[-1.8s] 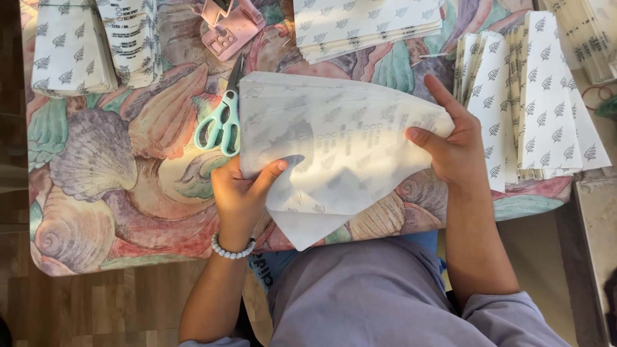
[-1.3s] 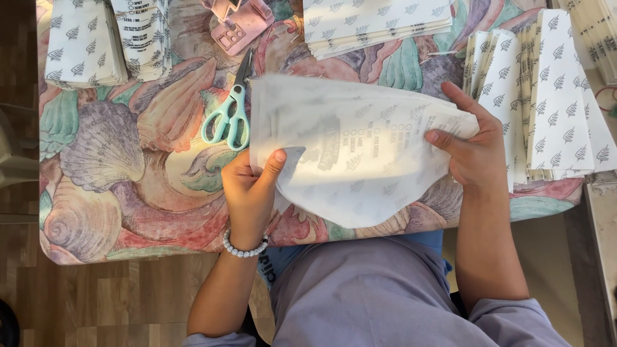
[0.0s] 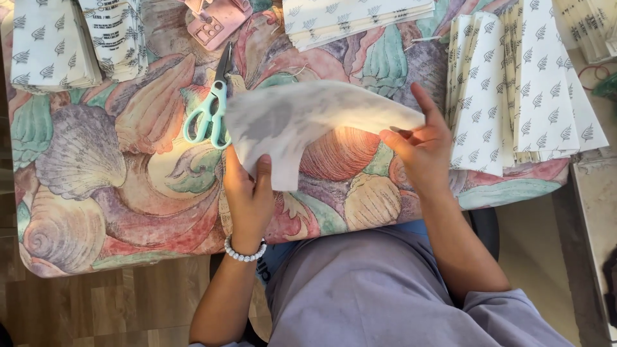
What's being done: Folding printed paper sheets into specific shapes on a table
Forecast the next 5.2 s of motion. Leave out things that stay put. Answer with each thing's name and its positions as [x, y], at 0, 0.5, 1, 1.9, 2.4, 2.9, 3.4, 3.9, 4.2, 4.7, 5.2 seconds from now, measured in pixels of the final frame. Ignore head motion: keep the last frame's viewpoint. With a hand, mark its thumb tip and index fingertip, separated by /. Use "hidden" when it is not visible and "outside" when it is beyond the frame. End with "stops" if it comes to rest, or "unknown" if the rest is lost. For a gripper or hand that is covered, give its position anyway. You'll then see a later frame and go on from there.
leaf-printed paper sheet: [313, 114] [337, 137] [326, 131] [326, 127] [327, 115] [328, 119] [326, 110] [335, 126] [334, 119] [338, 119] [326, 121]
left hand: [260, 155]/[245, 130] [263, 159]/[264, 156] [243, 138]/[254, 133] [265, 122]/[273, 128] [249, 134]/[262, 128] [245, 145]/[257, 141] [255, 130]/[254, 123] [256, 141]/[264, 140] [253, 141]/[263, 141] [254, 143]/[263, 139] [262, 143]/[266, 141]
right hand: [381, 133]/[416, 86] [385, 141]/[407, 88] [403, 120]/[425, 87] [405, 119]/[429, 83] [398, 119]/[416, 93] [398, 122]/[417, 96] [399, 114]/[411, 96] [393, 122]/[406, 106] [392, 121]/[406, 106] [393, 125]/[407, 109] [364, 90]/[374, 64]

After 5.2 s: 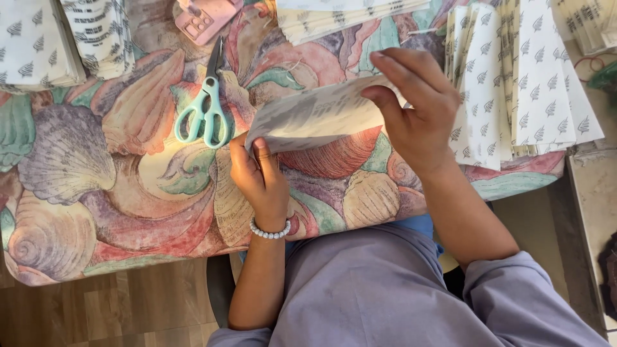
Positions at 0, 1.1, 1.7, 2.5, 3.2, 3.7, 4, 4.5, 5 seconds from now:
leaf-printed paper sheet: [323, 118] [323, 165] [325, 159] [321, 173] [326, 170] [333, 167] stops
left hand: [256, 142]/[261, 139] [253, 143]/[235, 129] [271, 119]/[277, 119] [270, 124]/[269, 125] [282, 138]/[287, 119] [282, 145]/[288, 119] [281, 149]/[295, 119] [280, 148]/[302, 120] [283, 145]/[308, 117]
right hand: [362, 86]/[372, 58] [317, 106]/[323, 111] [335, 113]/[328, 115] [329, 129]/[307, 121] [333, 125]/[322, 124] [385, 117]/[362, 113] [378, 124]/[349, 115] [375, 126]/[337, 114] [379, 129]/[360, 120]

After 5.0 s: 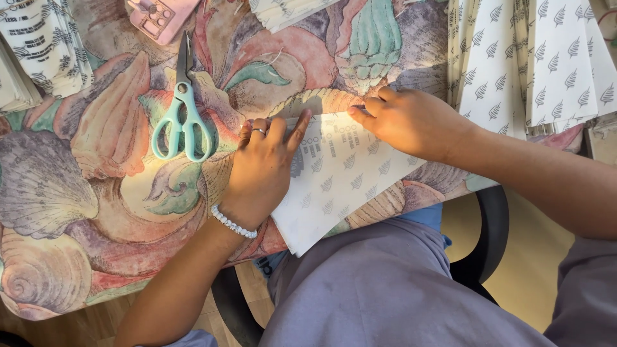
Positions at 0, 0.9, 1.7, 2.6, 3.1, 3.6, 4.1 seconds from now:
leaf-printed paper sheet: [335, 172] [332, 168] [331, 171] [346, 164] [364, 161] [365, 105] [343, 124]
left hand: [278, 150]/[302, 117] [280, 147]/[295, 119] [276, 147]/[292, 120] [316, 125]/[323, 112] [362, 134]/[345, 129] [314, 124]/[312, 125] [320, 191]/[305, 168]
right hand: [381, 122]/[360, 113] [361, 122]/[354, 120] [381, 110]/[376, 115] [397, 113]/[390, 109] [443, 113]/[513, 37] [371, 114]/[377, 96] [373, 134]/[389, 105]

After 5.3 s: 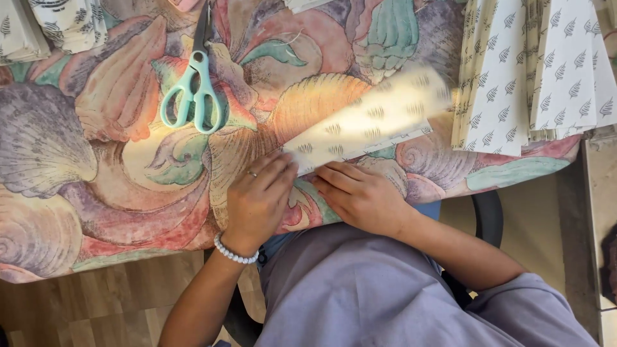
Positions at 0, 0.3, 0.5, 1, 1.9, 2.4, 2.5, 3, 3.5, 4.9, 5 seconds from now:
leaf-printed paper sheet: [366, 123] [365, 128] [360, 127] [353, 127] stops
right hand: [321, 192]/[312, 181] [329, 192]/[322, 184] [325, 166]/[319, 162] [347, 160]/[339, 159] [364, 158]/[359, 156] [383, 152]/[377, 150] [383, 151]/[378, 149] [343, 165]/[341, 162] [367, 157]/[365, 153] [392, 145]/[388, 146] [395, 146]/[389, 145]

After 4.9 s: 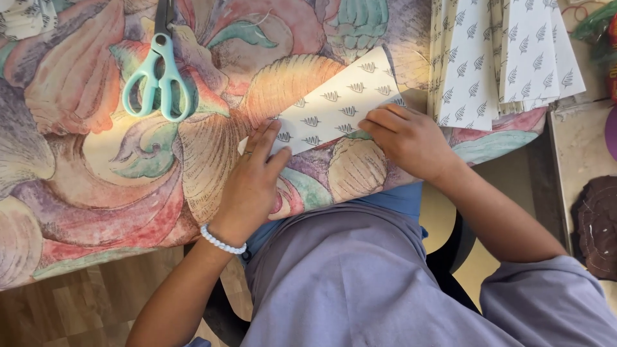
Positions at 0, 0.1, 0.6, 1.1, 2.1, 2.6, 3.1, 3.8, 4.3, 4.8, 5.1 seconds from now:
leaf-printed paper sheet: [333, 108] [333, 109] [334, 110] [335, 109] [339, 105] [335, 107] [329, 110] [297, 182] [324, 198] outside [480, 87]
left hand: [275, 160]/[286, 153] [268, 156]/[280, 150] [270, 164]/[298, 151] [290, 144]/[298, 143] [290, 149]/[337, 127] [276, 160]/[312, 138] [279, 138]/[266, 126] [205, 199]/[231, 201] [301, 210]/[299, 200] [320, 67]/[306, 74] outside
right hand: [371, 125]/[367, 127] [373, 125]/[368, 126] [374, 130]/[369, 126] [373, 127]/[366, 123] [405, 53]/[395, 56] [366, 136]/[368, 132] [371, 140]/[372, 140] [362, 148]/[381, 144] [334, 229]/[346, 169] outside [495, 18]/[507, 24]

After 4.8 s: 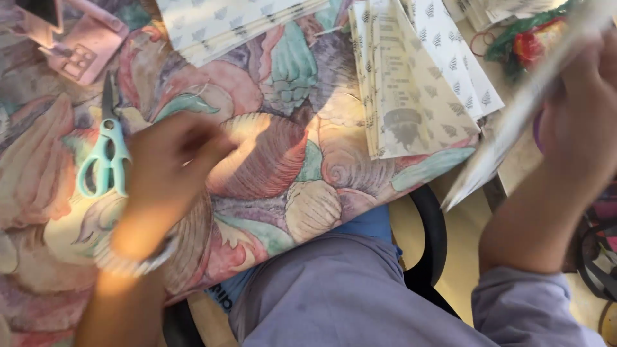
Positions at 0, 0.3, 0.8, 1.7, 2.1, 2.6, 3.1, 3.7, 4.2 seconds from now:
leaf-printed paper sheet: [525, 106] [406, 116] [397, 116] hidden hidden hidden hidden hidden hidden
stack of folded leaf-printed papers: [386, 82] [386, 82] [389, 96] [390, 55] [400, 72] [391, 71] [316, 84] [314, 113] [318, 112]
left hand: [237, 137]/[228, 144] [394, 25]/[349, 38] [394, 57]/[354, 41] [379, 66]/[348, 8] [390, 120]/[357, 41] [389, 119]/[350, 60] [355, 115]/[313, 90] [288, 158]/[278, 118] [279, 155]/[279, 147]
right hand: [587, 34]/[577, 36] [402, 59]/[417, 60] [423, 58]/[433, 40] [400, 119]/outside [420, 104]/[364, 48] [387, 119]/[385, 79] [365, 105]/[346, 72] [327, 150]/[299, 74] [333, 149]/[309, 112]

